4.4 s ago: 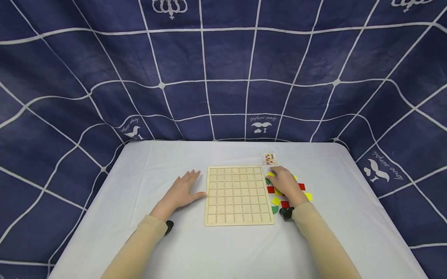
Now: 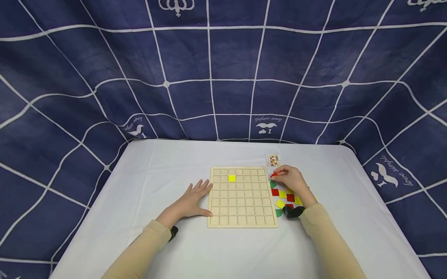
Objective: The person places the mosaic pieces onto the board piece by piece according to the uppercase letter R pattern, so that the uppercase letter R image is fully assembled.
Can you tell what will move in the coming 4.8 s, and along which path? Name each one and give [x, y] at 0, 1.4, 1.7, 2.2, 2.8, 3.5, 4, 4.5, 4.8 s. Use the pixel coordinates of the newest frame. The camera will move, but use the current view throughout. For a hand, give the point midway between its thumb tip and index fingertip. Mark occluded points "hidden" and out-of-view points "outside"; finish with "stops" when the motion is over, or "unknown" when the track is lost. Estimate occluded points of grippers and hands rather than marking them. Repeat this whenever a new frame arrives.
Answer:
red square tile: [275, 175] [240, 178] stops
yellow square tile: [299, 181] [299, 181] [299, 181] [299, 181] [299, 181] [282, 175] [254, 176] [247, 178] [247, 178]
right hand: [271, 176] [238, 177] [251, 171] [291, 176] [298, 184] [281, 175] [252, 175] [245, 178] [248, 175]

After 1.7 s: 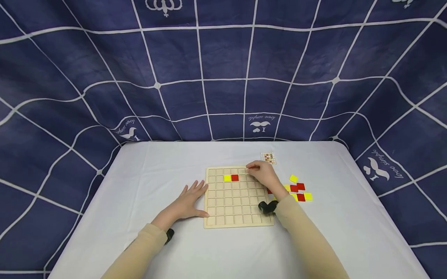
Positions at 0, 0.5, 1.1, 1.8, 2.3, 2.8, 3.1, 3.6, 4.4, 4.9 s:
yellow square tile: [293, 178] [293, 178] [293, 178] [277, 173] [249, 175] [242, 177] stops
green quarter-circle tile: [268, 182] [268, 182] [268, 182] [268, 182] [268, 182] [268, 182] [268, 182] [268, 182] [269, 183] [266, 174]
right hand: [245, 170] [285, 174] [292, 181] [276, 173] [247, 174] [240, 177] [243, 174] [264, 179] [266, 186] [264, 176]

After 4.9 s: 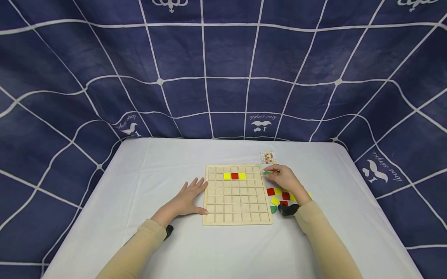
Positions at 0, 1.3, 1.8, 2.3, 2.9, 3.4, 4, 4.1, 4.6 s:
green quarter-circle tile: [266, 173] [249, 176] stops
red square tile: [270, 191] [270, 191] [270, 191] [270, 190] [271, 188] [258, 182] [251, 183] stops
right hand: [264, 175] [248, 175] [266, 181] [266, 193] [267, 191] [254, 181] [250, 183] [250, 183] [270, 181]

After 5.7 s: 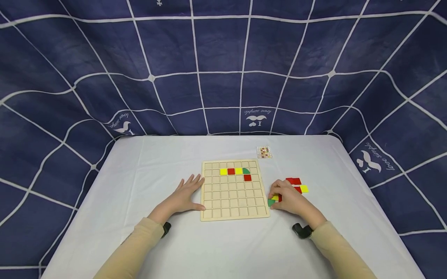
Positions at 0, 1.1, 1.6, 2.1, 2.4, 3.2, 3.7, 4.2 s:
green quarter-circle tile: [271, 202] [265, 181] [249, 185] stops
yellow square tile: [284, 185] [284, 185] [284, 185] [284, 185] [284, 185] [284, 185] [283, 185] [267, 177]
right hand: [268, 208] [259, 184] [249, 184] [248, 186] [248, 185] [281, 187] [280, 188] [265, 180]

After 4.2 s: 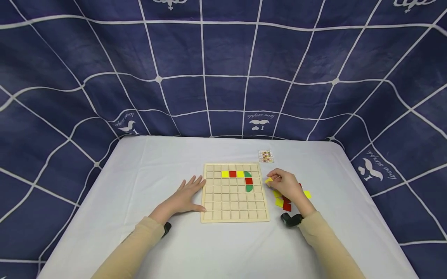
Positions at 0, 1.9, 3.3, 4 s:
yellow square tile: [269, 181] [242, 188] stops
red square tile: [291, 186] [291, 186] [258, 178] [235, 188]
right hand: [267, 183] [284, 181] [253, 181] [230, 188]

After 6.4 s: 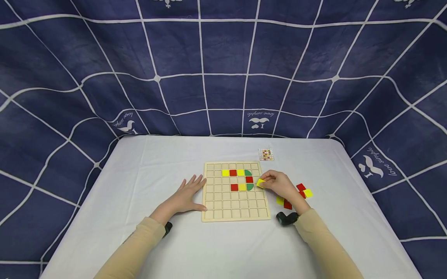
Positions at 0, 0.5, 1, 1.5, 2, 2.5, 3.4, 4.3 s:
yellow square tile: [261, 183] [233, 184] [226, 188] stops
red square tile: [301, 187] [301, 187] [301, 187] [301, 187] [301, 187] [300, 187] [267, 175] [227, 180]
right hand: [259, 184] [230, 184] [223, 188] [223, 188] [256, 174] [298, 185] [263, 177] [223, 179]

